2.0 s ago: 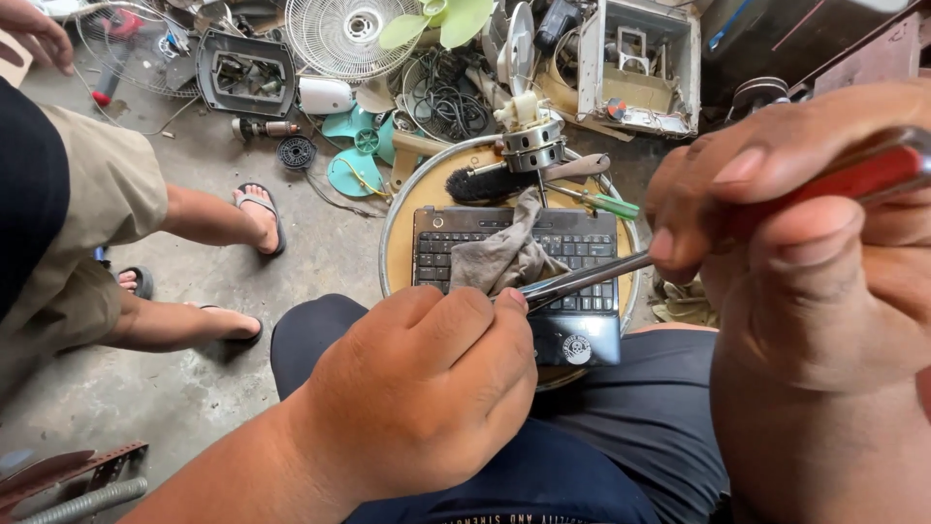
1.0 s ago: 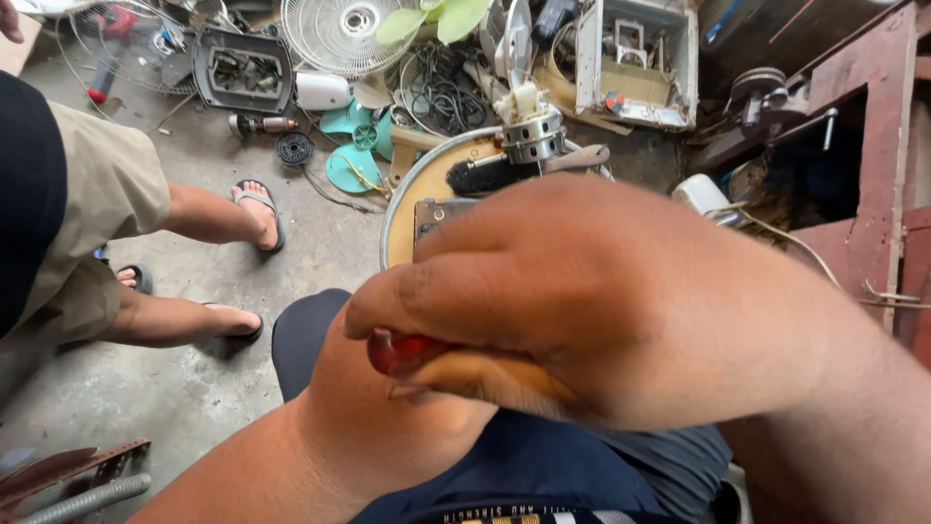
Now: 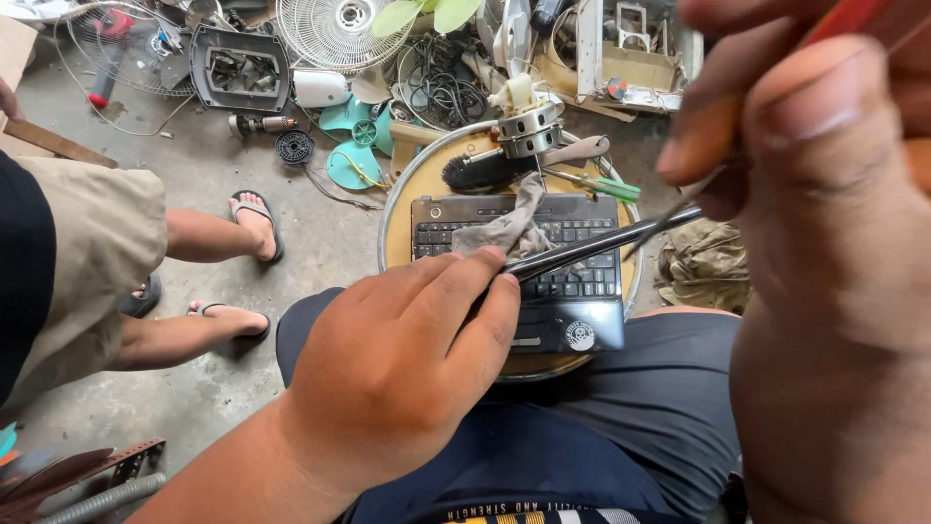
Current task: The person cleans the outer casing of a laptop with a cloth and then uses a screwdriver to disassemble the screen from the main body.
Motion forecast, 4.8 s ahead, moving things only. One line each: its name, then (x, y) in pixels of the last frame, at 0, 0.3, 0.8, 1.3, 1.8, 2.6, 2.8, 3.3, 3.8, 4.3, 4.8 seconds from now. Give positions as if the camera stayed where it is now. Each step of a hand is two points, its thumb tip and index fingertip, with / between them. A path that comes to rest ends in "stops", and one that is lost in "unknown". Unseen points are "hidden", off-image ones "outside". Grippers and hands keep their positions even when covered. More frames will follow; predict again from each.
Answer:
red-handled screwdriver: (756, 124) (677, 117) (692, 137) (435, 357) (529, 155) (719, 194) (719, 199) (715, 214) (704, 204) (654, 126) (622, 150)
black laptop screen assembly: (560, 258) (547, 266) (547, 263) (540, 262) (532, 260) (564, 258) (561, 260) (562, 262) (563, 252) (555, 258) (580, 269)
left hand: (499, 318)/(509, 278) (503, 329)/(517, 285) (503, 317)/(513, 276) (500, 341)/(512, 319) (506, 298)/(512, 261) (491, 304)/(515, 258) (513, 297)/(529, 259) (531, 306)/(540, 268) (516, 294)/(531, 255) (523, 324)/(554, 278) (596, 290)/(590, 77)
right hand: (763, 77)/(693, 113) (736, 134)/(678, 148) (695, 147)/(657, 147) (682, 171)/(651, 161) (691, 143)/(663, 126) (670, 213)/(668, 211) (666, 218)/(665, 216) (660, 230)/(657, 213) (652, 214)/(642, 211) (608, 147)/(593, 147) (596, 184)/(607, 70)

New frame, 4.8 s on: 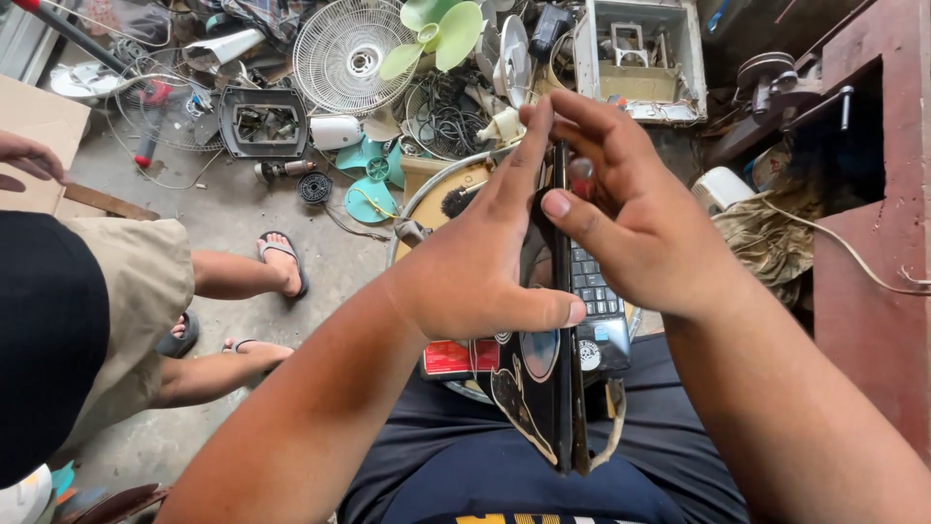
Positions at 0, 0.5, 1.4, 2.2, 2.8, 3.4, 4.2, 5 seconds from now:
red-handled screwdriver: (580, 175) (723, 284) (747, 305) (737, 323) (643, 308) (598, 337) (596, 341) (606, 364)
black laptop screen assembly: (550, 291) (552, 301) (556, 304) (545, 306) (547, 304) (548, 296) (541, 303) (526, 304)
left hand: (567, 311)/(542, 109) (577, 321)/(568, 142) (573, 330)/(574, 144) (559, 333)/(569, 146) (563, 336)/(574, 147) (560, 322)/(562, 140) (555, 306)/(546, 137) (541, 307)/(529, 131)
right hand: (560, 208)/(557, 102) (757, 329)/(745, 293) (776, 317)/(779, 278) (772, 344)/(776, 303) (718, 343)/(735, 300) (563, 455)/(603, 419) (577, 438)/(605, 406) (594, 426)/(612, 410)

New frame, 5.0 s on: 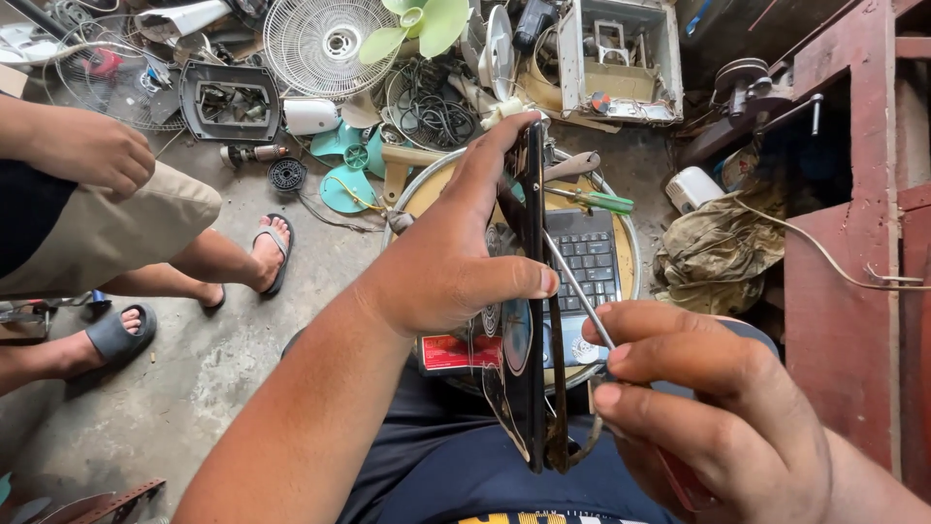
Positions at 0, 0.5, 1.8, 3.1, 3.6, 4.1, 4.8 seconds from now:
red-handled screwdriver: (614, 352) (606, 351) (593, 266) (598, 238) (619, 270) (558, 401) (561, 388)
black laptop screen assembly: (531, 291) (539, 298) (532, 304) (528, 282) (533, 266) (528, 246) (524, 260)
left hand: (547, 294)/(536, 114) (551, 291)/(541, 116) (538, 315)/(552, 134) (519, 334)/(527, 235) (486, 408)/(508, 326) (491, 390)/(509, 311) (485, 399)/(500, 310)
right hand: (601, 415)/(622, 398) (588, 433)/(606, 411) (548, 282)/(566, 304) (545, 242)/(562, 264) (565, 279)/(552, 264) (498, 432)/(513, 361) (510, 453)/(507, 376)

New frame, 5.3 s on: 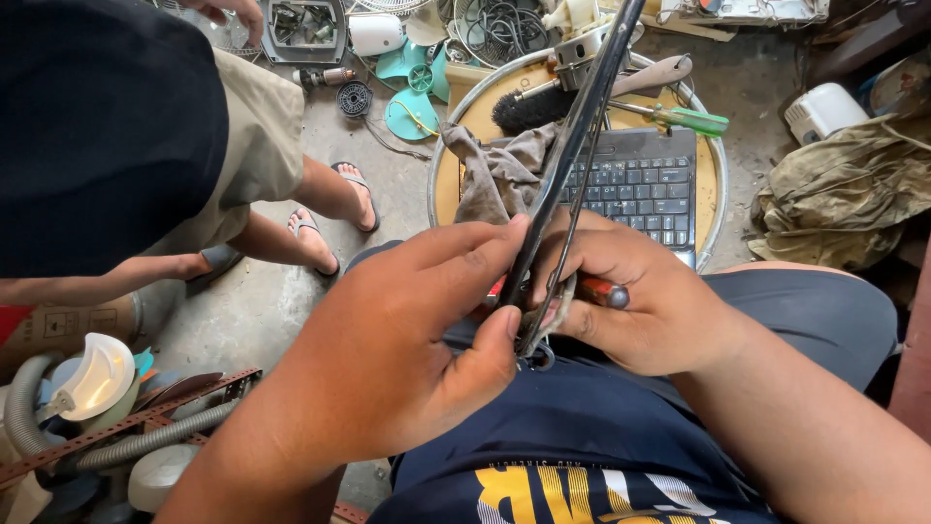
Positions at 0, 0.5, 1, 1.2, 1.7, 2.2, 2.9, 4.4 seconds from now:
red-handled screwdriver: (596, 291) (594, 298) (580, 396) (588, 313) (568, 304) (651, 227) (721, 162) (757, 213)
black laptop screen assembly: (567, 175) (571, 169) (554, 150) (548, 138) (529, 130) (558, 185) (572, 206) (577, 192)
small circuit card with white label: hidden hidden (566, 267) (566, 267) (566, 267) (566, 267) (566, 267) (596, 270)
left hand: (504, 331)/(533, 235) (494, 328)/(522, 225) (472, 315)/(529, 234) (436, 284)/(500, 223) (375, 223)/(424, 170) (406, 233)/(415, 201) (444, 269)/(469, 267) (573, 309)/(598, 261)
right hand: (541, 322)/(542, 314) (533, 318)/(534, 305) (532, 378)/(510, 341) (534, 326)/(516, 252) (514, 298)/(504, 252) (678, 198)/(680, 205) (678, 165)/(703, 132) (717, 209)/(697, 204)

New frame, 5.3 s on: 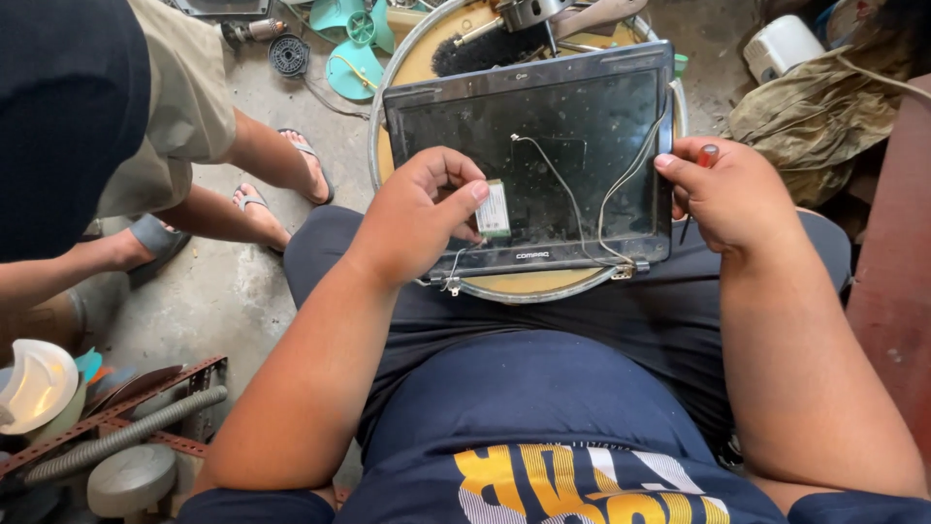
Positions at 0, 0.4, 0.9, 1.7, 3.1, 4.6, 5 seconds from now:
red-handled screwdriver: (701, 172) (699, 152) (703, 141) (761, 130) (692, 188) (866, 66) (792, 96)
black laptop screen assembly: (531, 167) (533, 151) (532, 152) (560, 135) (588, 165) (587, 179) (589, 168)
left hand: (481, 193)/(482, 186) (511, 288)/(538, 257) (449, 285)/(456, 274) (658, 222)/(627, 113) (599, 171)/(594, 101) (608, 181)/(600, 147) (617, 189)/(608, 146)
right hand: (667, 163)/(651, 161) (667, 143)/(658, 141) (669, 139)/(662, 135) (711, 122)/(701, 137) (617, 170)/(618, 155) (913, 83)/outside (791, 103)/(918, 60)

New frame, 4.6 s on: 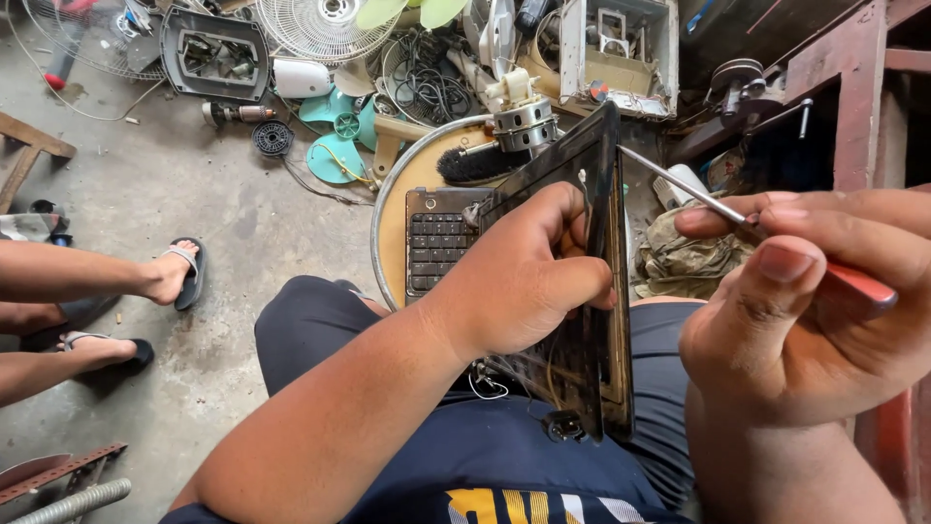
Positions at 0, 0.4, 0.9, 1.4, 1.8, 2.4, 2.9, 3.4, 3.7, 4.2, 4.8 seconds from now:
red-handled screwdriver: (764, 233) (729, 242) (792, 214) (834, 86) (828, 44) (791, 71) (811, 76) (820, 69) (840, 77) (704, 162) (770, 116)
black laptop screen assembly: (582, 277) (584, 269) (587, 271) (591, 275) (589, 271) (581, 269) (581, 266) (584, 263) (584, 264) (567, 288) (524, 279)
left hand: (598, 280)/(591, 255) (605, 286)/(597, 255) (607, 293)/(583, 242) (611, 306)/(592, 95) (617, 299)/(586, 94) (600, 285)/(582, 97) (601, 287)/(583, 99) (604, 288)/(586, 98) (601, 280)/(586, 99) (584, 270)/(578, 99) (525, 252)/(541, 99)
right hand: (787, 245)/(807, 212) (731, 246)/(784, 233) (886, 230)/(836, 201) outside/(865, 65) outside/(820, 36) (865, 36)/(846, 19) (849, 51)/(836, 41) (860, 36)/(827, 43) (890, 48)/(837, 72) (755, 120)/(778, 125) (801, 103)/(831, 109)

